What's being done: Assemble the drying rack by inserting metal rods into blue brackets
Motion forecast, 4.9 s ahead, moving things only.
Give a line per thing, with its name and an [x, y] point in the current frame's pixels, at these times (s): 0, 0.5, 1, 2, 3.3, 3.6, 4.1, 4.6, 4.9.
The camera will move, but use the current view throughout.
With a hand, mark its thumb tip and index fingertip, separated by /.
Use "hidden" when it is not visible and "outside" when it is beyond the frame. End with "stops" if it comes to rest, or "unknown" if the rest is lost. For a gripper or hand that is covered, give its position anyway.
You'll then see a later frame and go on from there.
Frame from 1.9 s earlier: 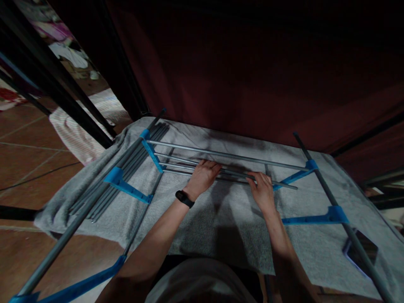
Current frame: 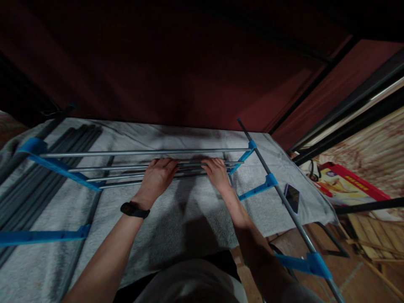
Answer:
thin metal rod: [163, 167] [164, 166] [167, 165] [173, 166] [167, 166] stops
left hand: [177, 168]/[180, 162] [200, 168]/[202, 164] [197, 167]/[205, 162] [200, 169]/[207, 164] [209, 168]/[212, 163] [213, 167]/[218, 164] [215, 167]/[220, 163] [221, 166]/[227, 164] [221, 165]/[227, 164]
right hand: [202, 166]/[200, 164] [205, 166]/[201, 163] [235, 169]/[236, 163] [240, 163]/[239, 164] [237, 163]/[236, 165] [236, 163]/[235, 165] [236, 162]/[234, 164] [241, 165]/[244, 163] [237, 164]/[242, 158]

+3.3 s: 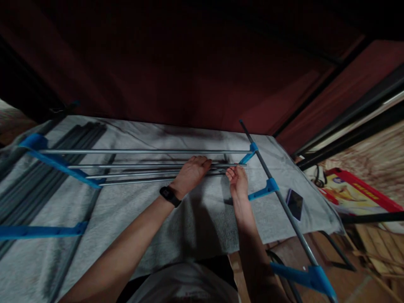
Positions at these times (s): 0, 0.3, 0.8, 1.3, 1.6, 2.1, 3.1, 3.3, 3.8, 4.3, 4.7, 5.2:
thin metal rod: [165, 166] [163, 165] [162, 165] [162, 166] [163, 166] [162, 166] [162, 166] [161, 165] [159, 167] [159, 167] [153, 166] [154, 166]
left hand: [208, 169]/[212, 164] [212, 169]/[218, 165] [215, 169]/[220, 165] [221, 167]/[228, 166] [221, 167]/[228, 166] [221, 167]/[228, 164] [226, 167]/[228, 165] [223, 165]/[225, 164] [224, 169]/[225, 167] [218, 168]/[222, 167] stops
right hand: [237, 165]/[237, 168] [237, 165]/[236, 168] [236, 164]/[235, 167] [242, 168]/[245, 166] [238, 166]/[244, 160] [239, 166]/[240, 162] [239, 165]/[240, 161] [243, 164]/[243, 163] [241, 165]/[241, 163] [242, 166]/[243, 162] [238, 166]/[240, 160] [237, 166]/[238, 161]

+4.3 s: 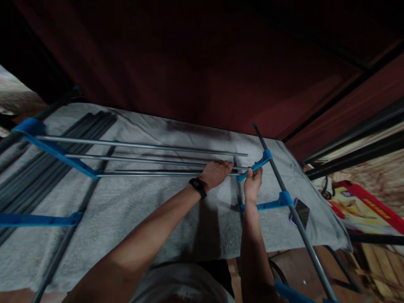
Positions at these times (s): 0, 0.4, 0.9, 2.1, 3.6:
left hand: [226, 169]/[230, 169] [228, 168]/[230, 166] [228, 168]/[230, 167] [228, 168]/[231, 166] [137, 188]/[142, 182]
right hand: [250, 170]/[251, 165] [246, 169]/[248, 163] [245, 169]/[247, 164] [245, 169]/[246, 164] [211, 186]/[207, 177]

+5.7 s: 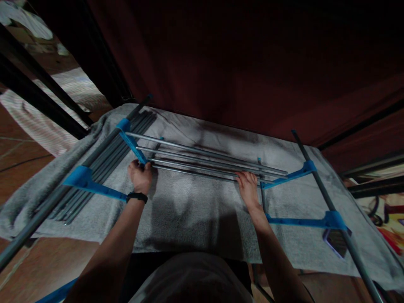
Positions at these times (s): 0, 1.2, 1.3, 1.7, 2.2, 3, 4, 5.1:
left hand: [148, 165]/[142, 164] [211, 178]/[214, 176] [211, 178]/[214, 176] [210, 178]/[214, 176] [212, 180]/[216, 178] [211, 181]/[216, 178] [149, 161]/[146, 157] [150, 156]/[148, 157]

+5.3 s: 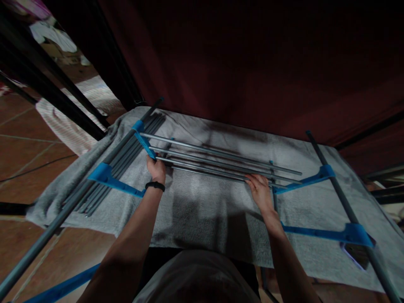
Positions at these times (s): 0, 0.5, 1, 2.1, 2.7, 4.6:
rack side frame with blue brackets: [117, 184] [118, 184] [116, 184] [125, 184] [124, 183] [128, 182]
thin metal rod: [220, 163] [220, 163] [224, 169] [229, 169] stops
right hand: [248, 182]/[244, 177] [248, 182]/[244, 177] [249, 182]/[245, 177] [251, 182]/[246, 177] [251, 180]/[246, 175] [242, 172]/[238, 168]

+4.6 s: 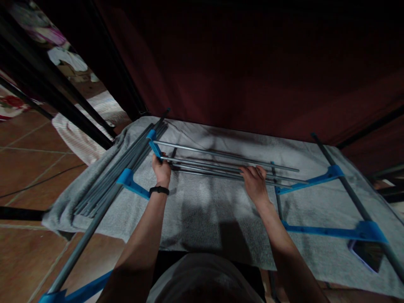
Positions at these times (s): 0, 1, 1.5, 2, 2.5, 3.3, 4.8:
rack side frame with blue brackets: [134, 186] [134, 187] [136, 186] [153, 190] stops
rack side frame with blue brackets: [338, 232] [338, 232] [338, 232] [338, 232] [339, 231] [333, 226] [331, 222]
left hand: [166, 160]/[164, 156] [167, 160]/[165, 153] [167, 160]/[165, 153] [166, 163]/[152, 156] [179, 179]/[178, 175] [225, 179]/[232, 177] [226, 181]/[231, 180]
right hand: [242, 174]/[238, 170] [242, 173]/[237, 167] [242, 173]/[237, 167] [261, 193]/[258, 184] [282, 196]/[290, 190] [279, 191]/[279, 187] [276, 189]/[276, 184]

